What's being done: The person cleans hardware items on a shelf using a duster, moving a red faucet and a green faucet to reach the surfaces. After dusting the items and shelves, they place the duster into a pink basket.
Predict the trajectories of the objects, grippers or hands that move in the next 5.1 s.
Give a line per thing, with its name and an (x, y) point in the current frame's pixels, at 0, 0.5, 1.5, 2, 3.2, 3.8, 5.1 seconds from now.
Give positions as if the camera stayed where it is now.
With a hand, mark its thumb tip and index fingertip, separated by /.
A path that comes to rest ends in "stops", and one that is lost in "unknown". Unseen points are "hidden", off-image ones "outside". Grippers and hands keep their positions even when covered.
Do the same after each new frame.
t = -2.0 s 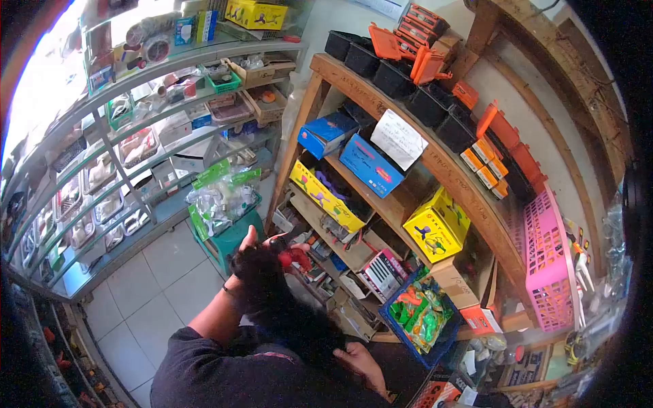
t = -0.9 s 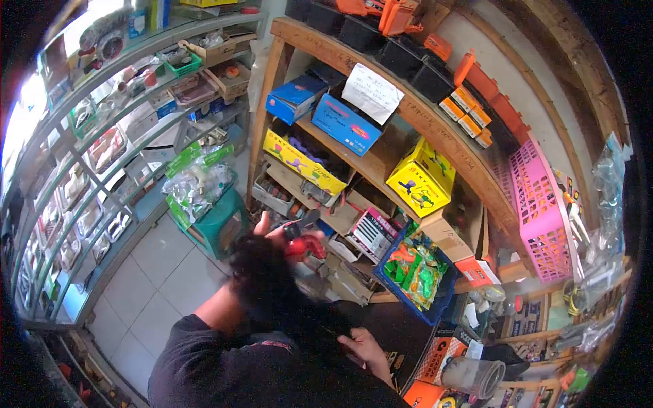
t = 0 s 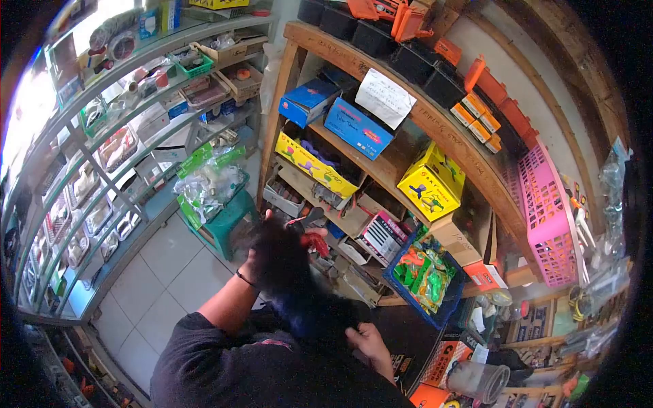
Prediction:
black feather duster with pink handle: (301, 294) (300, 305) (367, 279) (380, 280) (382, 328) (378, 380) (385, 313)
red faucet: (312, 241) (311, 243) (322, 249) (340, 247) (372, 299) (437, 364) (425, 278)
left hand: (271, 210)/(314, 215) (274, 208)/(323, 220) (307, 211)/(339, 228) (321, 211)/(354, 232) (376, 267)/(401, 282) (432, 339)/(446, 352) (412, 239)/(432, 260)
right hand: (343, 332)/(359, 341) (348, 336)/(359, 344) (364, 338)/(365, 352) (368, 345)/(369, 357) (381, 383)/(385, 394) outside (391, 365)/(388, 377)

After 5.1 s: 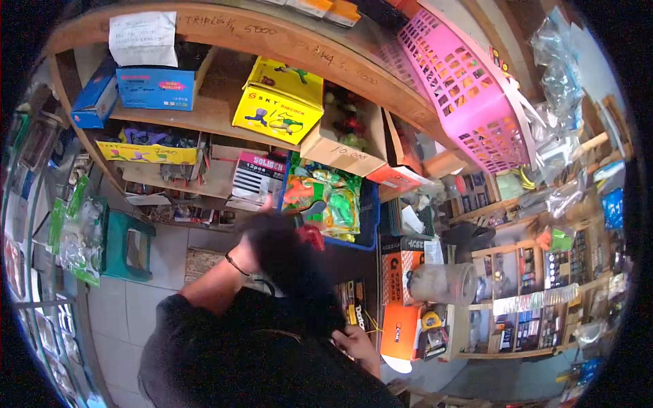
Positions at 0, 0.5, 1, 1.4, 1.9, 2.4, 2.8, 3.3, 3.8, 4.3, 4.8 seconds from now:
black feather duster with pink handle: (296, 275) (292, 257) (288, 252) (262, 278) (295, 258) (293, 259) (262, 280) (292, 265) (299, 256) (287, 276) (277, 274)
red faucet: (310, 234) (219, 247) (216, 238) (254, 234) (230, 243) (227, 244) (259, 235) (226, 243) (225, 239) (244, 241) (234, 253)
left hand: (268, 193)/(311, 204) (198, 201)/(253, 205) (187, 199)/(235, 202) (200, 202)/(246, 210) (198, 204)/(247, 206) (197, 203)/(244, 203) (207, 205)/(252, 212) (206, 203)/(252, 210) (199, 200)/(246, 207) (236, 230)/(245, 220) (237, 232)/(251, 220)
right hand: (334, 330)/(339, 342) (323, 318)/(327, 329) (311, 316)/(317, 326) (307, 330)/(314, 341) (313, 329)/(320, 341) (317, 325)/(327, 338) (314, 335)/(320, 342) (316, 331)/(325, 343) (320, 323)/(325, 334) (315, 322)/(320, 334) (313, 333)/(319, 346)

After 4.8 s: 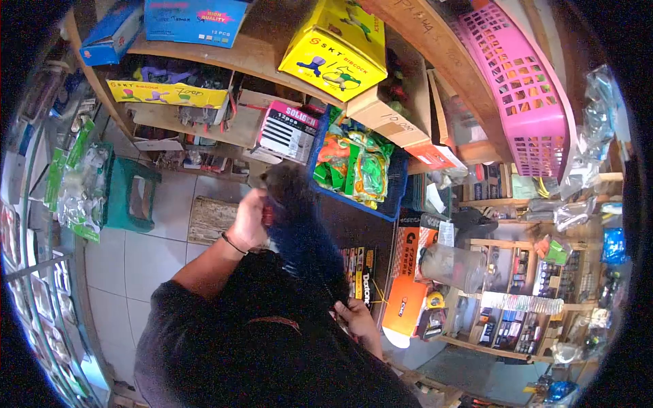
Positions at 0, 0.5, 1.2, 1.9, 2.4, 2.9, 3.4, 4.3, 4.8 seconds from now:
black feather duster with pink handle: (304, 237) (312, 228) (304, 199) (454, 135) (481, 98) (450, 90) (453, 81) (455, 101) (467, 101)
red faucet: (268, 213) (272, 197) (389, 123) (505, 64) (497, 42) (495, 36) (490, 40) (480, 46) (481, 51)
left hand: (275, 190)/(291, 177) (245, 157)/(293, 150) (312, 90)/(389, 139) (523, 28)/(523, 63) (525, 12)/(508, 37) (522, 13)/(512, 31) (513, 4)/(511, 28) (507, 25)/(512, 28) (504, 24)/(511, 29)
right hand: (335, 302)/(340, 316) (324, 302)/(326, 314) (330, 278)/(329, 289) (395, 213)/(377, 229) (438, 163)/(423, 177) (411, 159)/(401, 177) (419, 160)/(404, 177) (417, 176)/(409, 188) (428, 176)/(417, 186)

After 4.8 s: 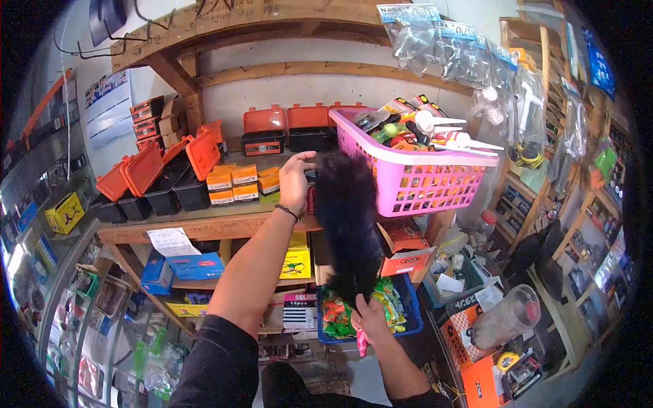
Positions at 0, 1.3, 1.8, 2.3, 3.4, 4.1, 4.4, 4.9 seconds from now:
black feather duster with pink handle: (349, 224) (343, 230) (335, 233) (338, 233) (352, 235) (342, 237) (348, 235) (353, 234)
left hand: (303, 164)/(315, 154) (302, 157)/(313, 153) (304, 159)/(314, 156) (305, 162)/(316, 160) (313, 164)/(325, 166) (311, 161)/(320, 161) (312, 160)/(323, 164) (316, 161)/(325, 164)
right hand: (359, 295)/(356, 306) (353, 301)/(353, 314) (349, 302)/(351, 321) (351, 301)/(350, 318) (354, 301)/(354, 322) (348, 302)/(344, 320) (349, 302)/(347, 319) (352, 301)/(352, 322)

